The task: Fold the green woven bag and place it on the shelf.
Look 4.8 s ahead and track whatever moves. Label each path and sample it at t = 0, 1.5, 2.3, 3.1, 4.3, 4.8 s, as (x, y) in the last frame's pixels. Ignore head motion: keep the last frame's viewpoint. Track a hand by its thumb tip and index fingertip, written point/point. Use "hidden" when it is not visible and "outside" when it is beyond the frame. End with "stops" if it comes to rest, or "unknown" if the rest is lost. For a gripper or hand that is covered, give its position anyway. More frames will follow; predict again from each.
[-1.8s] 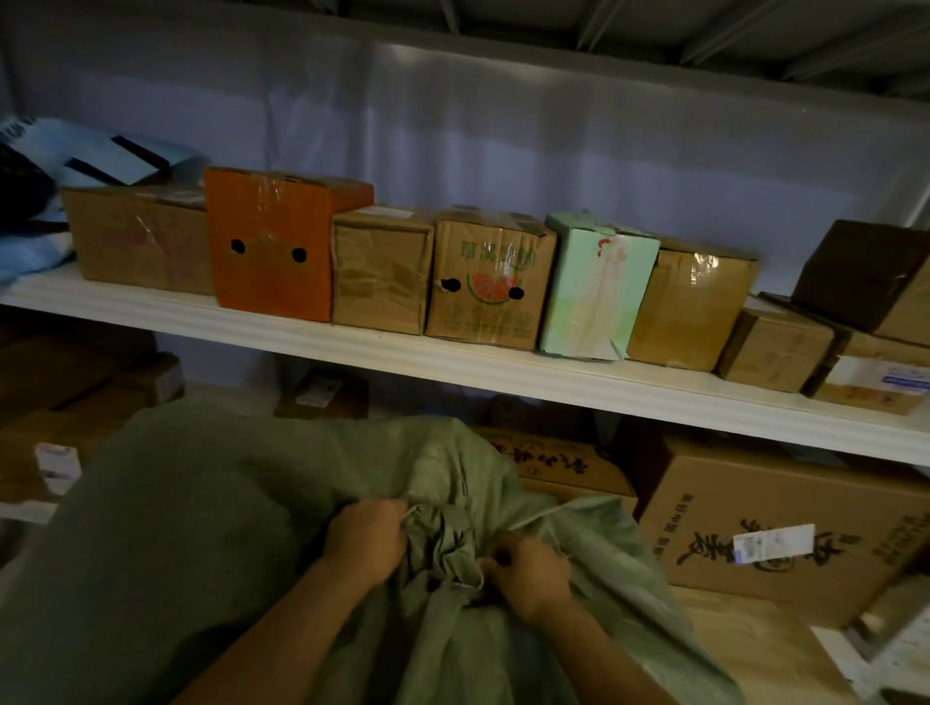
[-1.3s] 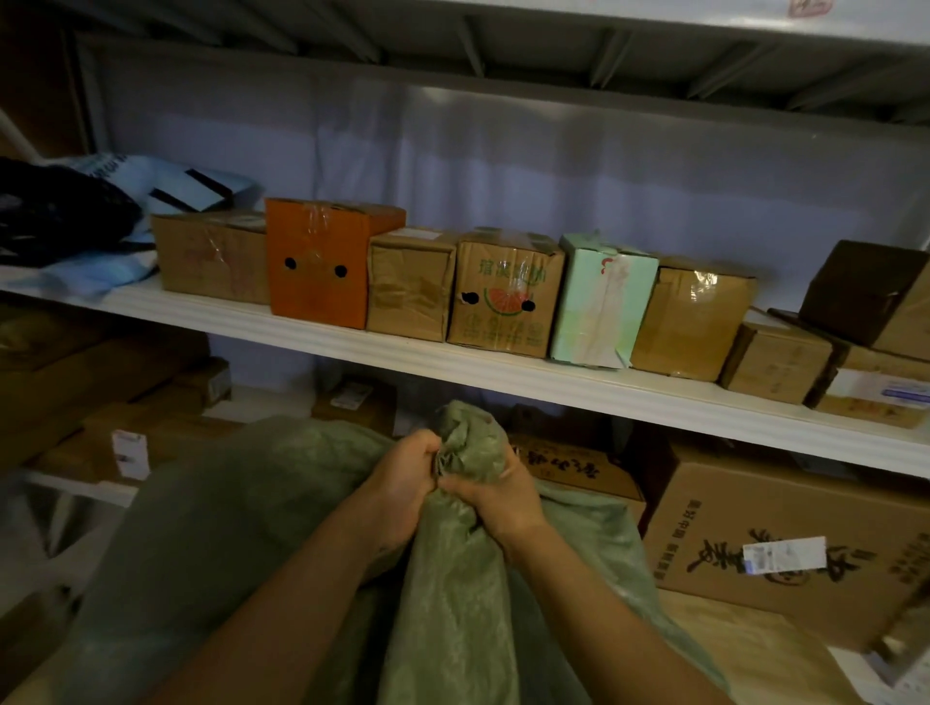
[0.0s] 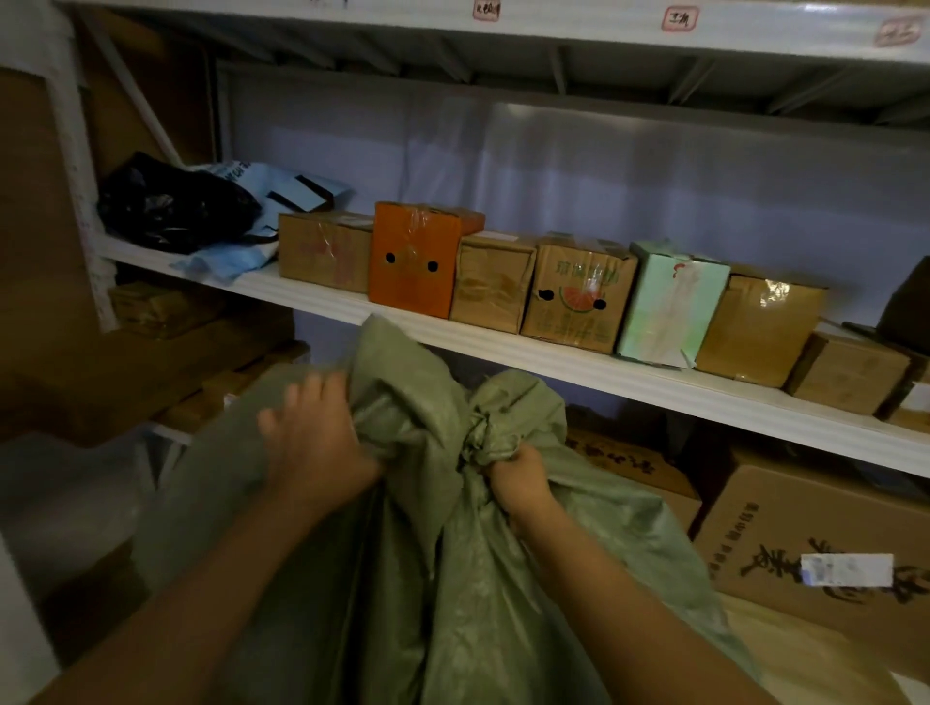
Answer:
green woven bag: (429, 538) (474, 470) (532, 554) (526, 554) (475, 550) (430, 544)
left hand: (401, 429)/(353, 371) (534, 342)/(419, 259) (718, 607)/(693, 548) (416, 448)/(422, 463) (543, 427)/(557, 425) (321, 467)/(285, 490)
right hand: (481, 453)/(470, 442) (629, 543)/(626, 553) (711, 465)/(736, 436) (673, 502)/(688, 442) (534, 485)/(564, 426) (597, 451)/(589, 443)

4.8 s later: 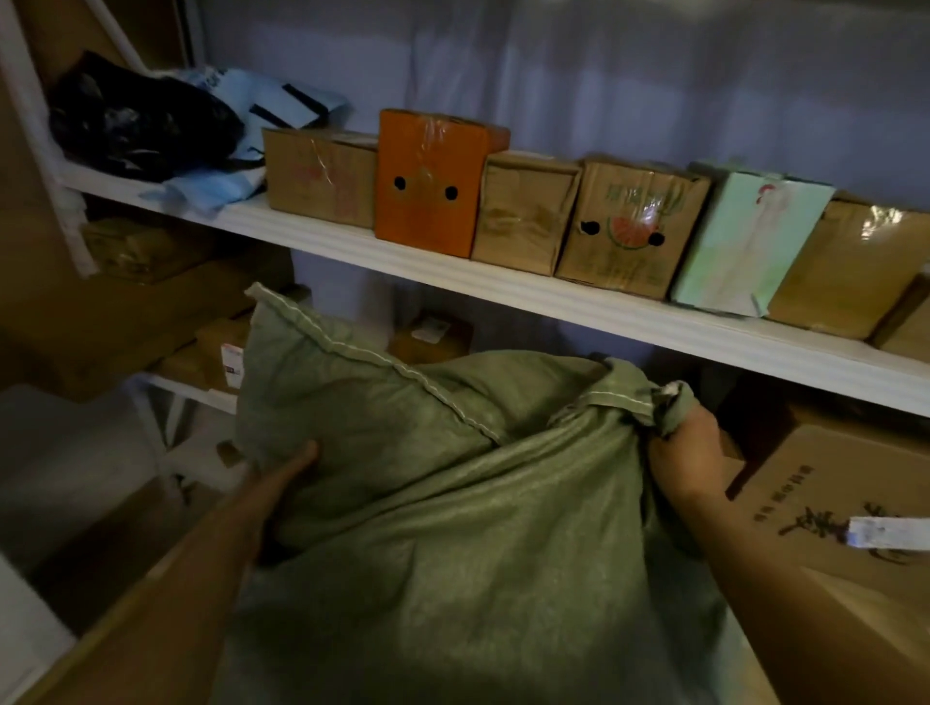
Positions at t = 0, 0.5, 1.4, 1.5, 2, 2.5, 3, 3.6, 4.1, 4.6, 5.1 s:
green woven bag: (458, 523) (528, 511) (599, 504) (595, 500) (603, 477) (627, 450) (634, 477) (629, 460) (621, 498) (596, 525) (606, 500)
left hand: (328, 439)/(289, 459) (430, 359)/(413, 383) (546, 371)/(498, 367) (547, 322)/(508, 309) (528, 265)/(522, 284) (542, 184)/(553, 203) (591, 256)/(576, 282) (585, 187)/(589, 206) (664, 318)/(674, 324) (537, 470)/(509, 410) (532, 324)/(533, 341)
right hand: (653, 418)/(643, 408) (696, 349)/(679, 349) (794, 328)/(780, 313) (766, 360)/(749, 350) (830, 334)/(813, 326) (857, 277)/(846, 253) (781, 317)/(764, 299) (804, 314)/(779, 310) (656, 318)/(648, 303) (689, 345)/(704, 342) (724, 326)/(735, 313)

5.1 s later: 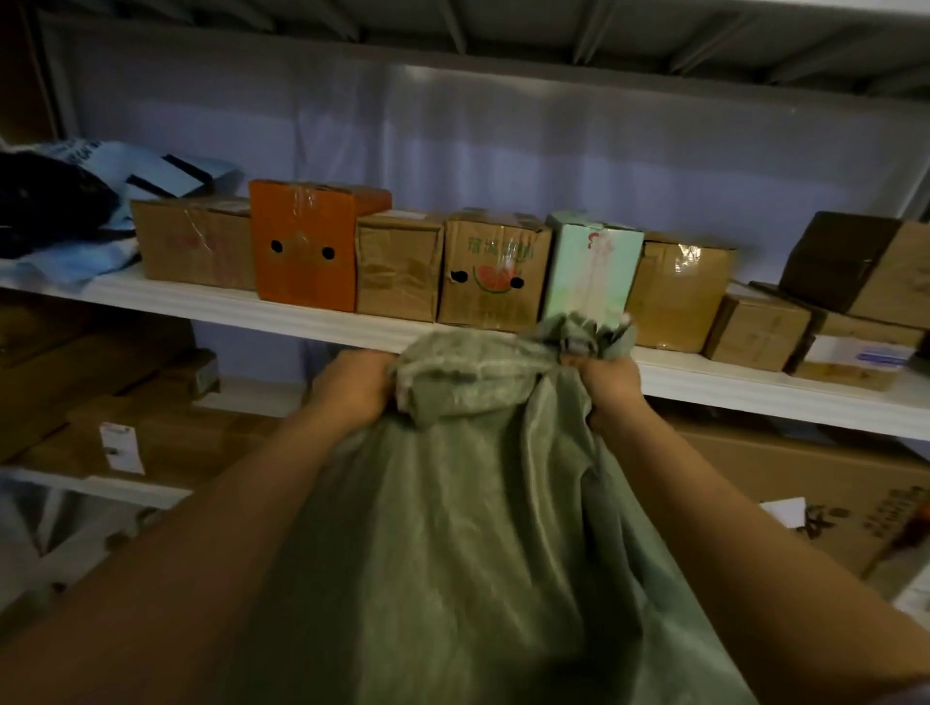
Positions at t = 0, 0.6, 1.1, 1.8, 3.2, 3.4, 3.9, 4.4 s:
green woven bag: (480, 531) (504, 523) (515, 540) (501, 535) (512, 543) (514, 532) (556, 578) (563, 576)
left hand: (396, 370)/(400, 386) (427, 376)/(427, 387) (448, 439)/(421, 444) (465, 437)/(448, 384) (455, 449)/(451, 454) (501, 428)/(449, 351) (597, 422)/(550, 365) (535, 376)/(516, 354)
right hand: (562, 355)/(575, 343) (583, 344)/(598, 333) (598, 384)/(606, 369) (534, 370)/(541, 342) (569, 382)/(573, 353) (586, 353)/(597, 323) (605, 385)/(575, 372) (697, 465)/(676, 464)

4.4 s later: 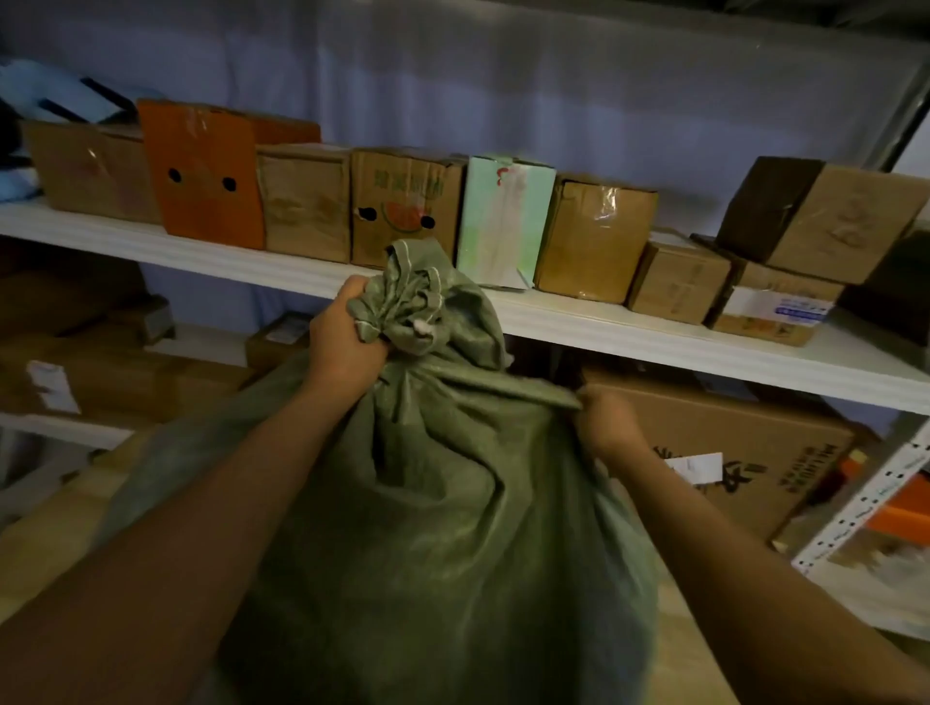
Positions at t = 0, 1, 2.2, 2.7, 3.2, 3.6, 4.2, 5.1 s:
green woven bag: (421, 509) (420, 507) (401, 530) (398, 509) (389, 490) (396, 485) (394, 474) (366, 477)
left hand: (397, 309)/(384, 287) (400, 307)/(392, 281) (480, 419)/(429, 347) (365, 365)/(366, 345) (319, 355)/(326, 352) (337, 337)/(344, 316) (327, 282)/(330, 268) (375, 289)/(349, 256)
right hand: (580, 409)/(564, 409) (560, 397)/(552, 414) (433, 401)/(415, 393) (514, 382)/(526, 329) (515, 346)/(500, 351) (516, 341)/(496, 340) (532, 324)/(512, 318) (319, 374)/(395, 267)

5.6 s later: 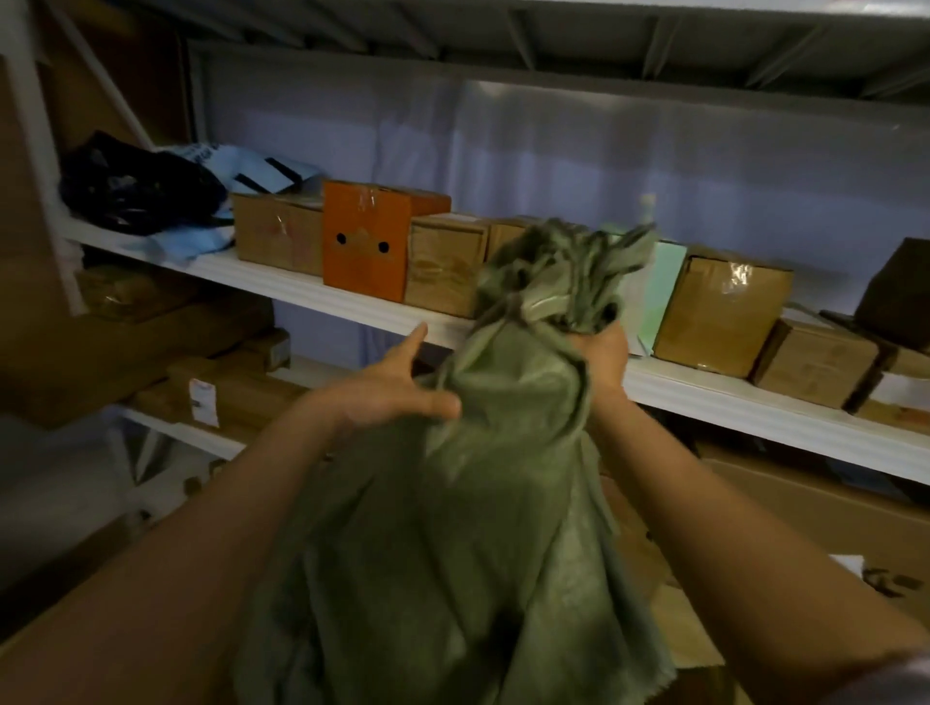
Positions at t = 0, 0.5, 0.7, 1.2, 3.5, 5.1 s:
green woven bag: (472, 494) (498, 449) (495, 446) (490, 440) (536, 281) (402, 236)
left hand: (474, 417)/(436, 328) (409, 406)/(397, 396) (399, 309)/(412, 314) (431, 261)/(441, 264) (452, 337)/(430, 327) (328, 145)/(320, 123)
right hand: (554, 313)/(564, 304) (602, 281)/(594, 280) (578, 305)/(591, 293) (549, 303)/(555, 298) (648, 240)/(637, 229) (512, 258)/(507, 249)

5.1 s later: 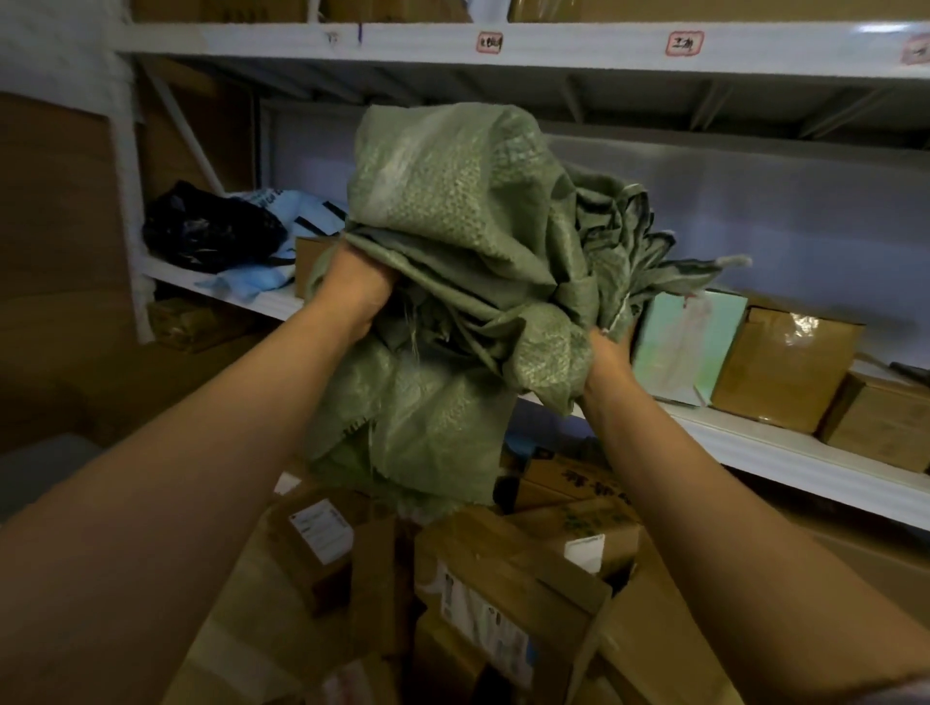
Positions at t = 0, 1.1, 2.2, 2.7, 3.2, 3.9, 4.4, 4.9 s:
green woven bag: (472, 291) (349, 391) (401, 428) (400, 414) (350, 330) (323, 436) (328, 432) (298, 462)
left hand: (415, 212)/(409, 192) (313, 432)/(304, 434) (425, 529)/(408, 531) (371, 440)/(380, 450) (321, 356)/(313, 352) (355, 365)/(327, 309) (259, 399)/(211, 357) (258, 344)/(255, 352)
right hand: (575, 311)/(568, 302) (462, 355)/(439, 345) (478, 414)/(493, 406) (486, 407)/(487, 399) (463, 360)/(469, 357) (318, 376)/(349, 350) (416, 338)/(417, 349) (396, 380)/(435, 355)

